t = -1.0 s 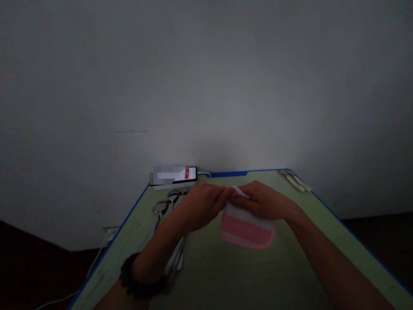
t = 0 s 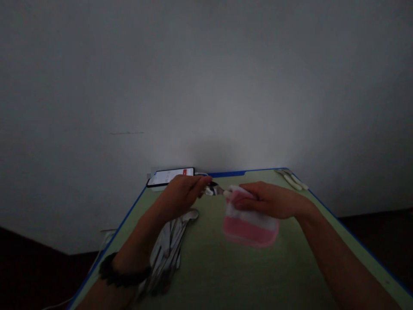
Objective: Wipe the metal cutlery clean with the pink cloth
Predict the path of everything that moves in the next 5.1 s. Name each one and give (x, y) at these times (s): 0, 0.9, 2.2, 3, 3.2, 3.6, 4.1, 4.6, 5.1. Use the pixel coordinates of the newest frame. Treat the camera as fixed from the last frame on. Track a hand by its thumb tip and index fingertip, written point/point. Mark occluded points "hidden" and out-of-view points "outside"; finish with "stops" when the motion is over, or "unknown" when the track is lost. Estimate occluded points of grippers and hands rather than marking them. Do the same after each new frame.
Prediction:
pink and white striped cloth: (250, 221) (241, 222) (249, 229) (245, 233) (252, 223) (253, 224) (253, 221) (265, 223) (263, 220)
white-handled utensil: (225, 192) (226, 198) (229, 204) (229, 202) (222, 196) (214, 182) (269, 183) (281, 181) (283, 177)
left hand: (213, 184)/(209, 195) (221, 191)/(214, 202) (222, 203)/(222, 212) (219, 199)/(219, 205) (207, 192)/(206, 201) (196, 181)/(197, 186) (243, 193)/(241, 184) (269, 222)/(262, 205) (265, 218)/(259, 202)
right hand: (233, 207)/(236, 210) (232, 200)/(237, 210) (234, 209)/(246, 219) (228, 216)/(231, 216) (233, 209)/(238, 212) (246, 213)/(249, 208) (281, 198)/(273, 187) (288, 189)/(286, 185) (286, 185)/(282, 182)

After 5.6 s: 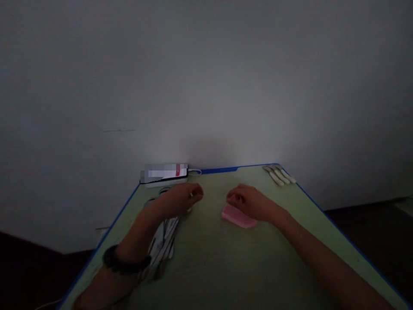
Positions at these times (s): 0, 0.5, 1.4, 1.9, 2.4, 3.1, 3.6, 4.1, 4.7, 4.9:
pink and white striped cloth: (239, 215) (231, 203) (231, 203) (231, 203) (231, 203) (220, 200) (224, 198) (222, 199) (223, 178) (223, 177)
long steel spoon: hidden (166, 224) (166, 224) (166, 224) (166, 224) (166, 224) (172, 216) (177, 209) (190, 188) (194, 188)
short steel spoon: hidden hidden hidden (111, 234) (116, 233) (130, 207) stops
left hand: (204, 197)/(204, 199) (167, 215)/(155, 221) (145, 222)/(139, 228) (138, 221)/(135, 226) (143, 216)/(137, 220) (159, 210)/(152, 213) (176, 229)/(170, 233) (174, 217)/(168, 224) (191, 193)/(193, 198) (196, 193)/(197, 193)
right hand: (231, 203)/(228, 198) (206, 210)/(205, 205) (198, 224)/(193, 216) (199, 222)/(193, 215) (199, 221)/(194, 215) (210, 208)/(215, 197) (213, 208)/(219, 195) (218, 207)/(220, 201) (229, 168)/(227, 169) (229, 167)/(227, 167)

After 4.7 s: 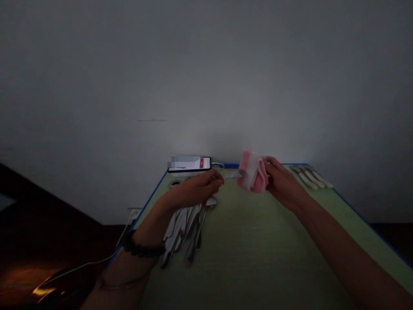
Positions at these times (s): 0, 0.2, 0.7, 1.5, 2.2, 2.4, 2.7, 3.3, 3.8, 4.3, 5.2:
pink and white striped cloth: (253, 172) (253, 171) (251, 202) (256, 170) (254, 212) (253, 199) (246, 190) (253, 216) (250, 209) (244, 186) (261, 197)
long steel spoon: (221, 178) (225, 179) (218, 191) (225, 189) (234, 200) (230, 189) (231, 180) (230, 200) (230, 197) (227, 186) (244, 202)
left hand: (222, 184)/(222, 189) (227, 184)/(227, 185) (215, 195)/(217, 200) (225, 191)/(224, 198) (236, 204)/(231, 207) (232, 191)/(227, 198) (235, 183)/(231, 193) (228, 204)/(229, 216) (229, 198)/(225, 209) (228, 188)/(226, 199) (242, 205)/(246, 213)
right hand: (264, 161)/(259, 163) (264, 160)/(259, 161) (249, 188)/(250, 191) (254, 174)/(250, 167) (242, 206)/(247, 203) (246, 184)/(246, 191) (247, 174)/(240, 174) (242, 204)/(234, 206) (245, 199)/(242, 199) (247, 174)/(243, 182) (262, 192)/(258, 184)

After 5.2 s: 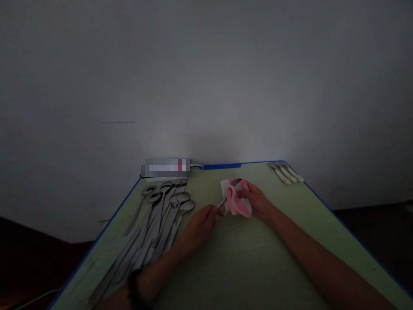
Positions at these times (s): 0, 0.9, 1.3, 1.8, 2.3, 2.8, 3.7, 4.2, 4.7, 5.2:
pink and white striped cloth: (236, 198) (237, 200) (235, 199) (236, 200) (235, 195) (233, 200) (233, 195) (237, 195) (239, 190) (231, 194)
left hand: (217, 208)/(222, 215) (218, 208)/(221, 219) (218, 209)/(222, 218) (219, 211)/(223, 220) (218, 209)/(222, 221) (217, 209)/(219, 221) (218, 209)/(220, 222) (219, 210)/(221, 222) (223, 215)/(222, 234) (222, 213)/(220, 229)
right hand: (237, 193)/(234, 185) (238, 194)/(235, 188) (236, 188)/(232, 186) (236, 192)/(232, 188) (238, 183)/(235, 191) (230, 194)/(228, 185) (239, 183)/(232, 190) (236, 186)/(231, 183) (241, 178)/(238, 183) (238, 181)/(232, 189)

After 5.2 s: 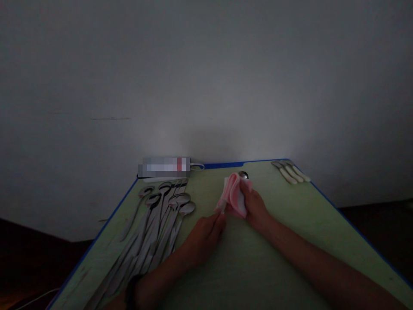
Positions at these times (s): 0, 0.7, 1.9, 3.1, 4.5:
pink and white striped cloth: (234, 195) (239, 195) (247, 188) (230, 202) (221, 205)
long steel spoon: (225, 206) (227, 212) (231, 210) (230, 198) (193, 180)
left hand: (225, 217)/(223, 235) (226, 217)/(222, 240) (226, 220)/(221, 243) (225, 220)/(222, 240) (156, 125)/(155, 164)
right hand: (242, 182)/(235, 190) (245, 181)/(239, 187) (251, 174)/(238, 179) (236, 187)/(229, 196) (212, 185)/(215, 199)

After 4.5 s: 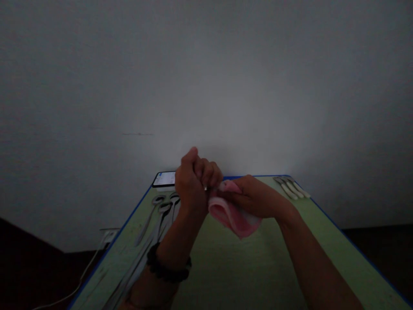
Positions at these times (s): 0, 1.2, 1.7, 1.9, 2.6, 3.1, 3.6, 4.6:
pink and white striped cloth: (235, 212) (241, 212) (236, 204) (233, 214) (236, 220) (253, 216) (230, 220) (243, 214)
long steel spoon: (216, 189) (229, 185) (218, 186) (217, 189) (220, 187) (214, 185) (215, 186) (207, 185)
left hand: (192, 148)/(191, 176) (206, 150)/(220, 182) (186, 153)/(199, 176) (181, 155)/(195, 178) (204, 159)/(212, 173) (170, 152)/(172, 164) (202, 155)/(204, 171) (168, 152)/(171, 166)
right hand: (228, 194)/(229, 207) (228, 202)/(234, 208) (231, 192)/(227, 188) (232, 197)/(223, 202) (224, 198)/(229, 206) (240, 198)/(245, 207) (223, 198)/(233, 209) (235, 196)/(244, 206)

